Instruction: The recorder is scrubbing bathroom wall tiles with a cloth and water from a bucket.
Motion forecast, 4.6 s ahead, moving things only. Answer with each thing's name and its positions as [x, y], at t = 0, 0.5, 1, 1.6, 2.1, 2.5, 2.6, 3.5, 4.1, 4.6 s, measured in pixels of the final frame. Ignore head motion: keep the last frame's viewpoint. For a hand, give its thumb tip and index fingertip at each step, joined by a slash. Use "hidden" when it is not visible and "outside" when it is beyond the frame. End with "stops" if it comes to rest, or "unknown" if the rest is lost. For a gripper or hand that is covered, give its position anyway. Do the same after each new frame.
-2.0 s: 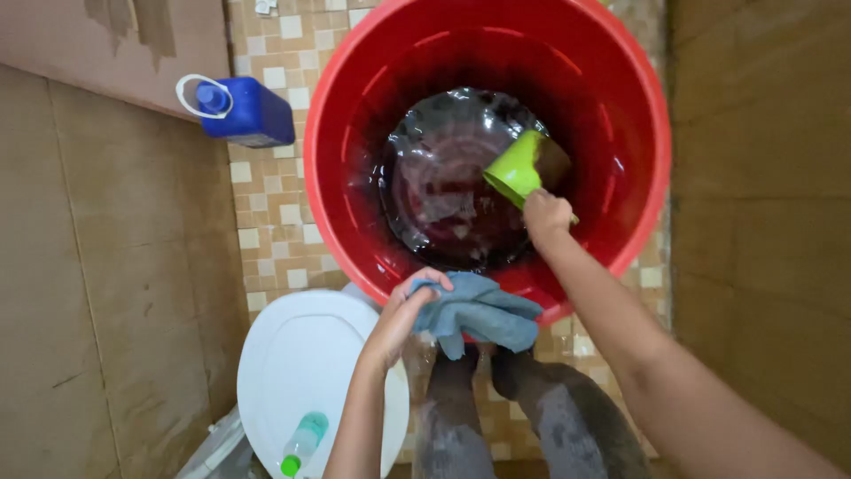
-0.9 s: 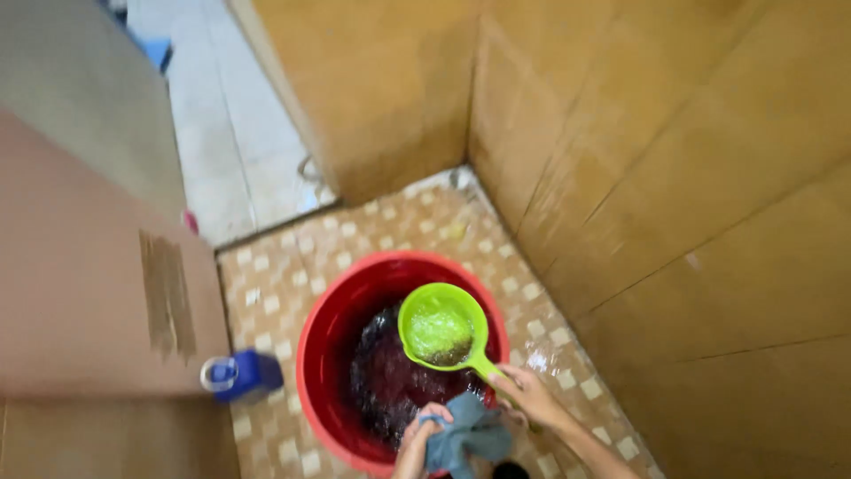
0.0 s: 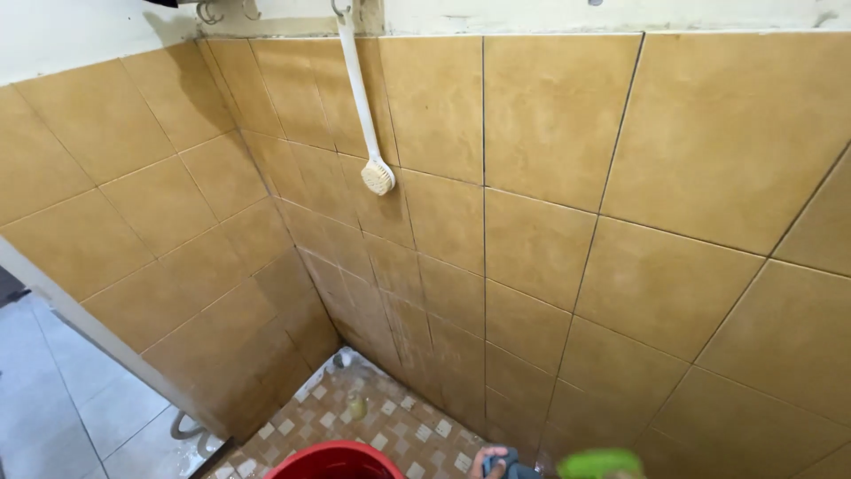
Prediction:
green plastic water dipper: [525, 380] [609, 367] outside [580, 333] [549, 356] [554, 388] [513, 334] [543, 366] [557, 343] [556, 338]
blue cleaning cloth: [511, 466] [556, 464] [573, 472] [553, 423] [513, 394] [486, 396] [479, 389] [503, 392] [518, 398] [535, 402]
left hand: [508, 454]/[507, 442] [549, 440]/[549, 429] [565, 449]/[563, 436] [547, 400]/[548, 391] [509, 383]/[511, 371] [477, 382]/[476, 373] [474, 373]/[472, 364] [498, 380]/[497, 370] [515, 387]/[514, 377] [539, 384]/[515, 365]

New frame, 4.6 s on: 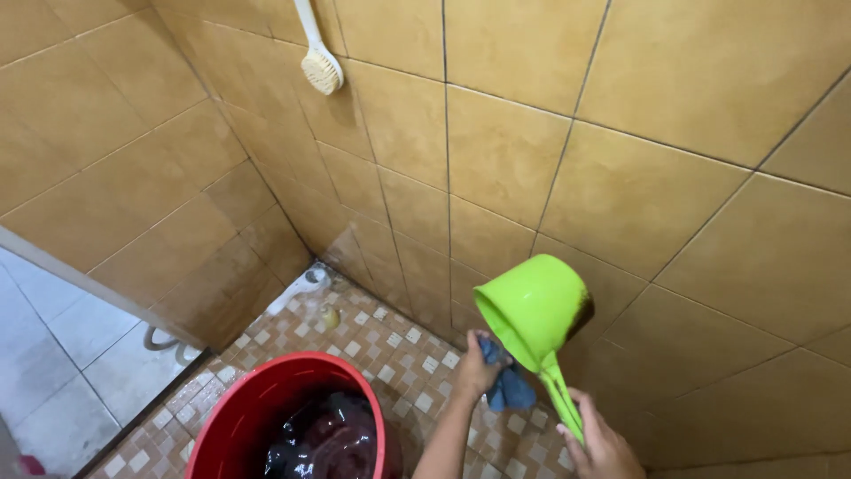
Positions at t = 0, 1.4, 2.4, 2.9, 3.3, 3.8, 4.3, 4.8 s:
green plastic water dipper: [535, 313] [334, 478] hidden hidden hidden hidden hidden hidden
blue cleaning cloth: [505, 379] [489, 447] outside outside outside outside outside outside
left hand: [511, 360]/[485, 336] [480, 429]/[481, 417] outside outside outside outside outside outside
right hand: [562, 427]/[567, 386] [528, 406]/[532, 395] outside outside outside outside outside outside

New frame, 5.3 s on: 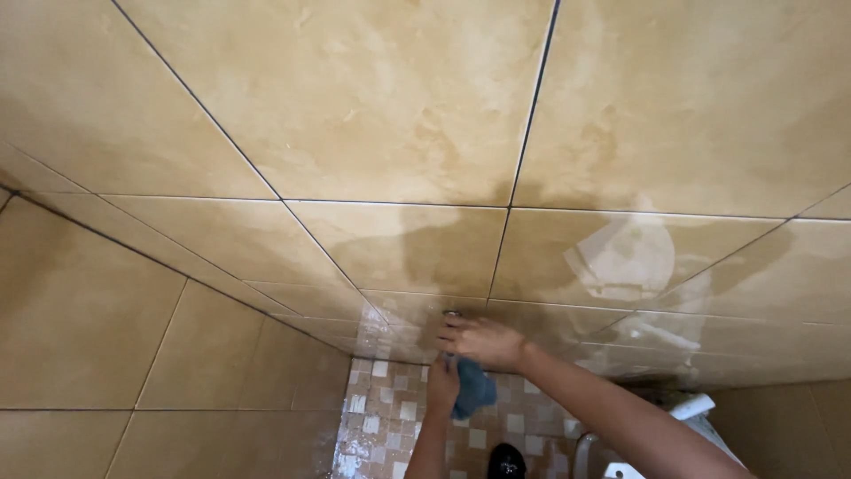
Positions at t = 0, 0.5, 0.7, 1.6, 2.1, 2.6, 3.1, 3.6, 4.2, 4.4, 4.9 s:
blue cleaning cloth: [472, 389] [459, 371] [452, 374] [369, 372] [373, 372] [356, 364] [368, 360] [381, 365] [381, 347] [369, 343] [356, 350]
metal tap with red handle: [451, 319] [448, 313] [431, 315] [349, 329] [309, 324] stops
left hand: [457, 355]/[453, 352] [450, 358]/[451, 345] [439, 366]/[442, 343] [352, 342]/[368, 349] [361, 335]/[381, 331] [377, 385]/[390, 386] [378, 389]/[381, 390] [375, 390]/[367, 355] [354, 357]/[371, 347] [339, 338]/[347, 342] [294, 305]/[314, 302]
right hand: [461, 353]/[441, 343] [463, 356]/[446, 349] [453, 358]/[436, 349] [407, 341]/[422, 314] [388, 348]/[398, 316] [324, 330]/[335, 326] [362, 344]/[370, 343] [394, 350]/[411, 339] [401, 344]/[401, 341] [383, 345]/[387, 343] [416, 367]/[420, 370]

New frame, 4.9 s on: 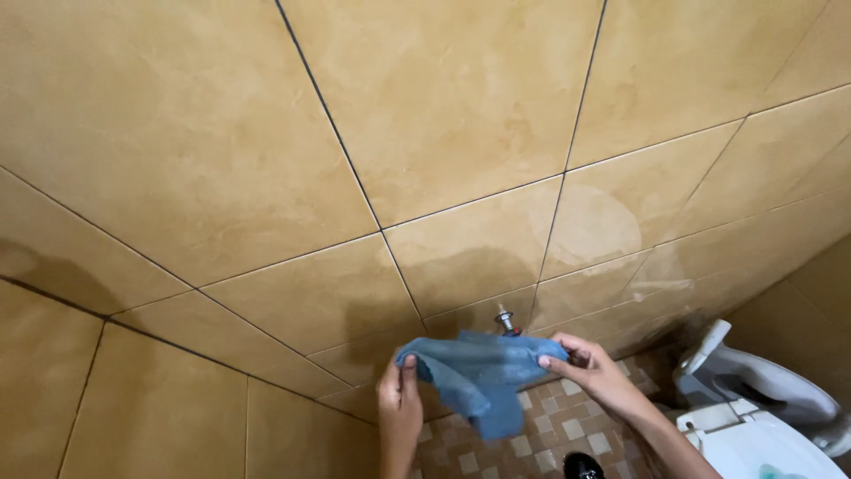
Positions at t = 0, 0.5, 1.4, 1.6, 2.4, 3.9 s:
blue cleaning cloth: [481, 374] [477, 377] [487, 396] [490, 395] [467, 401] [505, 407]
left hand: [409, 359]/[416, 353] [402, 368]/[414, 356] [405, 394]/[395, 372] [400, 390]/[390, 374] [393, 412]/[385, 401] [486, 399]/[504, 392]
right hand: [542, 362]/[544, 365] [558, 336]/[551, 335] [569, 391]/[541, 338] [565, 379]/[549, 333] [540, 371]/[540, 362] [530, 340]/[514, 327]

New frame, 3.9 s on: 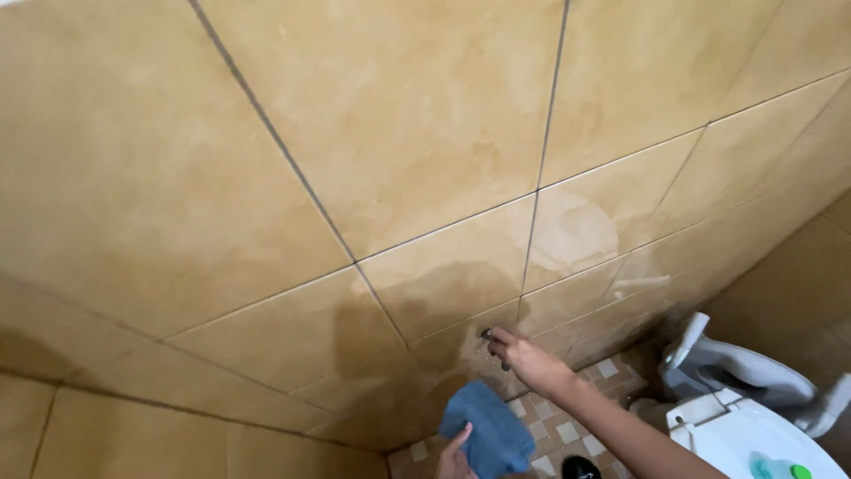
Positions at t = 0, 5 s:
blue cleaning cloth: [488, 428] [355, 223]
left hand: [468, 423]/[487, 413] [262, 322]/[239, 303]
right hand: [507, 359]/[490, 347] [357, 259]/[326, 206]

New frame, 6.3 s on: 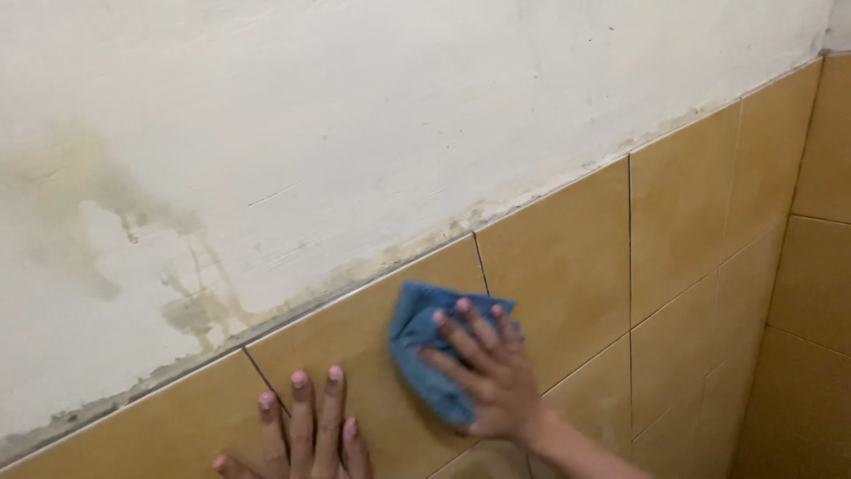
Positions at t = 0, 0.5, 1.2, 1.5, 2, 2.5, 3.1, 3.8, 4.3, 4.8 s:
blue cleaning cloth: [443, 346] [719, 248] [535, 389] [664, 253] [516, 375] [476, 415] outside [397, 474] outside outside
left hand: [349, 418]/[332, 374] [357, 409]/[335, 364] [351, 407]/[333, 362] [340, 426]/[324, 381] outside outside outside outside outside outside
right hand: [435, 394]/[423, 346] [703, 242]/[722, 228] [534, 425]/[518, 390] [648, 266]/[663, 240] [493, 435]/[490, 387] [470, 475]/[447, 427] outside outside outside outside

